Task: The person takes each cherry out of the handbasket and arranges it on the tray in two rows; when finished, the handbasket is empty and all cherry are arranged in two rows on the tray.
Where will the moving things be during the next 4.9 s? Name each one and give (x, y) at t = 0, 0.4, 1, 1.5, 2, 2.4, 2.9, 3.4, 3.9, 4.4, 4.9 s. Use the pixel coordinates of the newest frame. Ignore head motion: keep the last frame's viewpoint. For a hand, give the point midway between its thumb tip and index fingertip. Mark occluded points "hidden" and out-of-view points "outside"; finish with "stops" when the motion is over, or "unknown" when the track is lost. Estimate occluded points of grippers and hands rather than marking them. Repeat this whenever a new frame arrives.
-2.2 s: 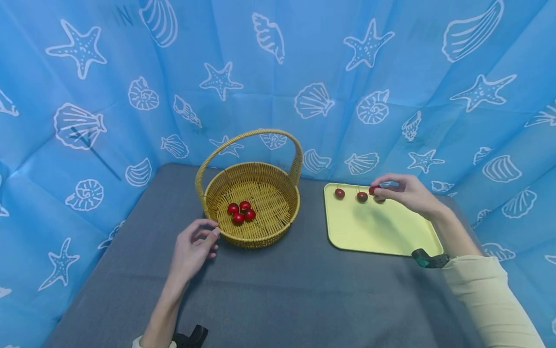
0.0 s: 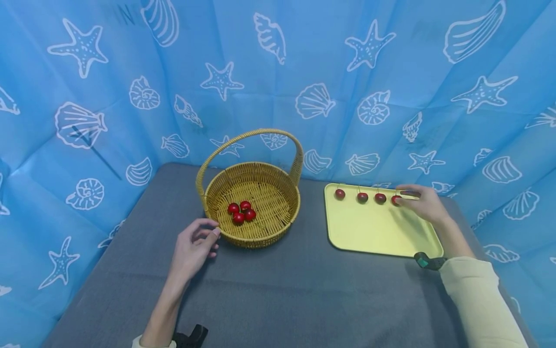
right hand: (400, 194) (385, 184) (357, 186) (326, 190) (287, 195) (263, 195) (248, 188) (247, 186) (248, 200) (248, 207) (252, 198)

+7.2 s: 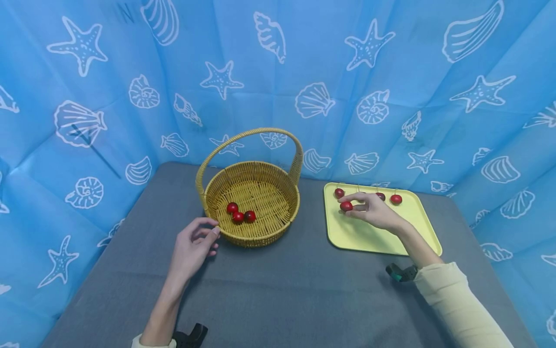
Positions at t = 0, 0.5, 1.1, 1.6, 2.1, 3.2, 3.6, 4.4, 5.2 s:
right hand: (349, 208) (344, 217) (346, 218) (350, 215) (349, 207) (301, 196) (276, 196) (248, 192) (249, 208)

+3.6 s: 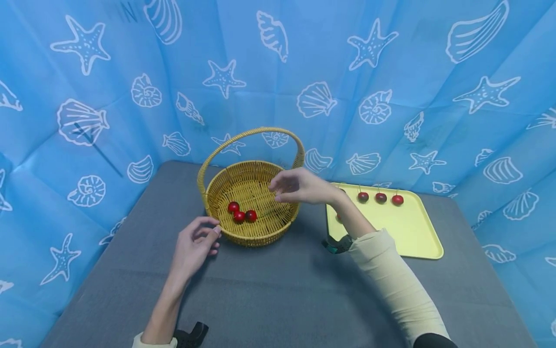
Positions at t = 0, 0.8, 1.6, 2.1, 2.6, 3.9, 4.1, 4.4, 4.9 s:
red cherry: (251, 216) (251, 216) (251, 216) (251, 208) (249, 200) (314, 196) (335, 198) (357, 201) (368, 208)
right hand: (278, 196) (249, 192) (250, 208) (252, 212) (253, 203) (319, 199) (338, 200) (360, 205) (371, 210)

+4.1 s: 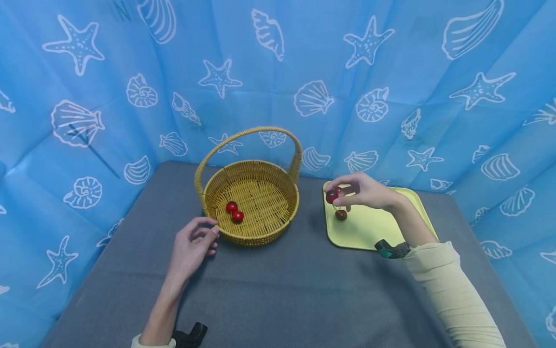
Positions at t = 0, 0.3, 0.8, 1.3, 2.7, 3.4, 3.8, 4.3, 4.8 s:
red cherry: (332, 196) (355, 199) (365, 206) (365, 214) stops
right hand: (335, 199) (358, 203) (369, 208) (367, 216) (353, 205) (318, 199) (290, 195) (256, 198) (241, 191)

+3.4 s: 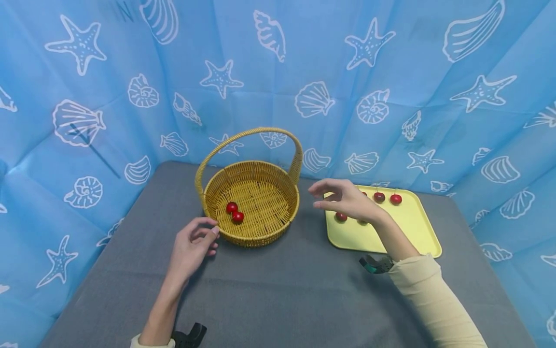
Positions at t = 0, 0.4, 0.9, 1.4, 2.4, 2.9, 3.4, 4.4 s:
red cherry: (237, 217) (237, 217) (237, 217) (237, 217) (237, 217) (237, 217) (240, 224) (227, 227)
right hand: (318, 200) (290, 196) (256, 198) (242, 192) (236, 203) (235, 208) (231, 216) (238, 203)

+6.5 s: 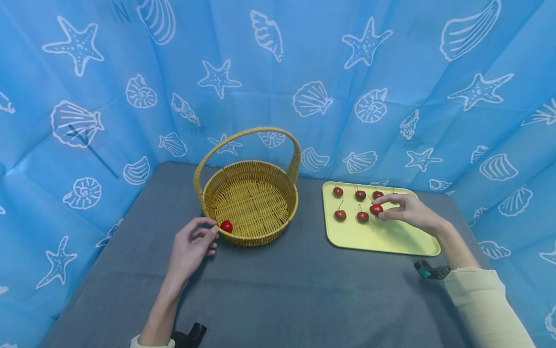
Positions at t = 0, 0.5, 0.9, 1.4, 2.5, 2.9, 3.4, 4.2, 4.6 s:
right hand: (382, 210) (385, 216) (386, 218) (390, 213) (322, 198) (288, 199) (258, 197) (226, 197) (226, 209)

